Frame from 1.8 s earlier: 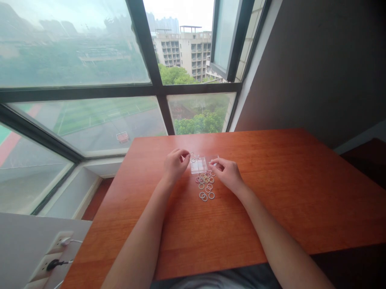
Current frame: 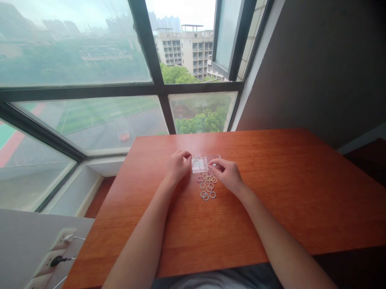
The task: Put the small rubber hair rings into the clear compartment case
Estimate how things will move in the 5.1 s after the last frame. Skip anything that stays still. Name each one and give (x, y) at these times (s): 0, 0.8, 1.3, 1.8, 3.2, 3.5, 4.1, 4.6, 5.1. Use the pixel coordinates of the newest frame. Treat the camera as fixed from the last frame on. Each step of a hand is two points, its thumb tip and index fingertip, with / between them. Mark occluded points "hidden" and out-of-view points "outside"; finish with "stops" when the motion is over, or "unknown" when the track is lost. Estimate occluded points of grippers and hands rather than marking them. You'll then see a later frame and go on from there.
small pale green hair ring: (208, 165) (211, 162) (210, 163) (197, 158) hidden hidden hidden hidden hidden
small pale green hair ring: (203, 185) (203, 185) (203, 185) (203, 185) (203, 185) (205, 184) (203, 184) (209, 166) (210, 165)
left hand: (191, 158)/(192, 159) (208, 165)/(209, 165) (208, 166)/(209, 166) (195, 158)/(196, 159) (194, 158)/(195, 158) (194, 158)/(195, 158) (194, 157)/(195, 158) (194, 158)/(196, 159) (199, 159)/(201, 160)
right hand: (210, 167)/(209, 167) (212, 165)/(211, 164) (213, 164)/(213, 164) (213, 165)/(212, 164) (207, 183)/(206, 184) (207, 182)/(206, 183) (207, 182)/(206, 183) (214, 168)/(212, 168) (215, 166)/(213, 166)

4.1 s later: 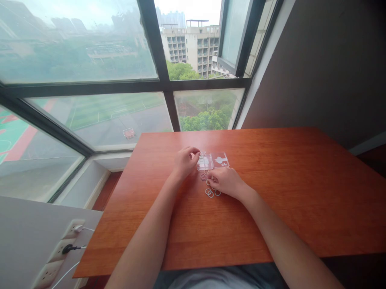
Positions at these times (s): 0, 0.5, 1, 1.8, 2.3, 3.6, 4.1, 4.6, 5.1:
small pale green hair ring: (208, 181) (215, 163) (216, 162) (218, 160) (200, 154) hidden hidden hidden hidden
small pale blue hair ring: (210, 193) (210, 193) (210, 193) (210, 193) (210, 193) (210, 193) (208, 187) (215, 163) (214, 163)
left hand: (199, 154)/(200, 155) (199, 155)/(201, 156) (204, 157)/(206, 157) (217, 163)/(216, 166) (200, 153)/(199, 155) stops
right hand: (212, 179)/(210, 181) (219, 165)/(217, 166) (220, 164)/(218, 163) (221, 162)/(220, 162) (220, 162)/(218, 162) (211, 191)/(210, 193) (209, 185)/(207, 186) (217, 164)/(216, 165) (217, 164)/(217, 165)

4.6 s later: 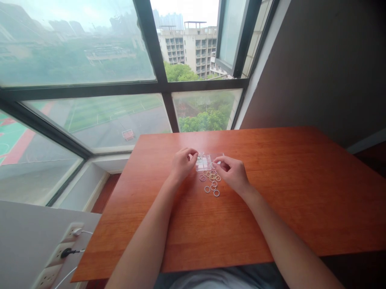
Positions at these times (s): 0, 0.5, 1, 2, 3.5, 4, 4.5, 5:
small pale blue hair ring: (213, 164) (213, 164) (214, 160) (198, 157) hidden hidden hidden hidden
small mint hair ring: (207, 189) (207, 189) (207, 189) (207, 189) (205, 193) (208, 190) (209, 190) (213, 167)
left hand: (196, 155)/(198, 156) (197, 155)/(198, 156) (210, 160)/(211, 161) (195, 154)/(196, 154) (197, 155)/(198, 156) stops
right hand: (215, 165)/(214, 165) (216, 165)/(215, 165) (219, 162)/(218, 162) (218, 162)/(217, 163) (208, 191)/(209, 192) (211, 182)/(207, 182) (211, 186)/(213, 189) (214, 168)/(213, 170)

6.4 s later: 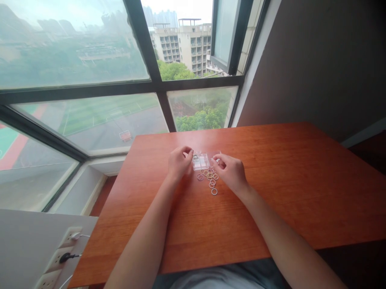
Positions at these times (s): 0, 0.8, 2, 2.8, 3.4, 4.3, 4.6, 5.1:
small whitish hair ring: (214, 191) (214, 191) (211, 163) (213, 158) (204, 155) (195, 157) hidden hidden
left hand: (192, 152)/(193, 153) (190, 153)/(191, 152) (192, 155)/(195, 154) (211, 159)/(213, 160) (203, 155)/(204, 157) (191, 152)/(192, 152) stops
right hand: (214, 161)/(214, 162) (217, 186)/(212, 190) (214, 165)/(212, 165) (217, 160)/(216, 160) (217, 160)/(215, 160) (215, 162)/(213, 162) (213, 171)/(211, 171) (212, 171)/(212, 173)

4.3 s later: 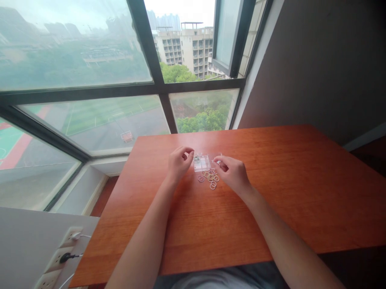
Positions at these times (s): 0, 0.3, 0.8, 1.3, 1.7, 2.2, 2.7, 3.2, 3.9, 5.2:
small pale yellow hair ring: hidden (210, 172) (210, 172) (212, 164) (212, 163) (202, 157) (198, 157) (198, 158) (197, 158) (203, 154)
left hand: (193, 153)/(194, 153) (193, 154)/(195, 154) (194, 154)/(195, 154) (199, 157)/(200, 158) (209, 166)/(211, 167) (201, 159)/(202, 159) (196, 156)/(197, 157) (196, 156)/(196, 157) (195, 158)/(196, 158) (201, 153)/(200, 154)
right hand: (216, 164)/(214, 164) (214, 173)/(212, 172) (213, 173)/(213, 174) (215, 166)/(214, 166) (215, 165)/(214, 165) (215, 166)/(214, 166) stops

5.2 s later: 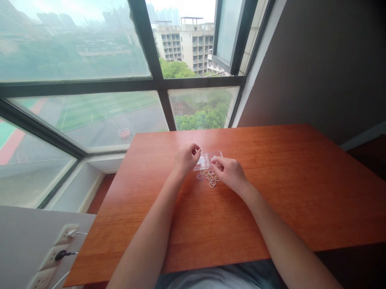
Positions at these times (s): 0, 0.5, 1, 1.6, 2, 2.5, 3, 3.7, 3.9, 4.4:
small yellow hair ring: hidden (209, 175) (209, 175) (209, 175) (211, 165) (212, 158) (206, 156) stops
left hand: (200, 151)/(199, 152) (196, 153)/(196, 155) (197, 159)/(198, 154) (198, 160)/(200, 161) (200, 159)/(202, 159) (209, 160)/(211, 161) (207, 157)/(207, 158) (202, 153)/(202, 152) stops
right hand: (214, 166)/(212, 166) (213, 169)/(212, 170) (212, 172)/(211, 173) (212, 175)/(210, 176) (213, 166)/(212, 167) (216, 160)/(216, 161) (216, 161)/(215, 161) (214, 163)/(213, 163) (212, 168)/(210, 168) (209, 177)/(210, 180)

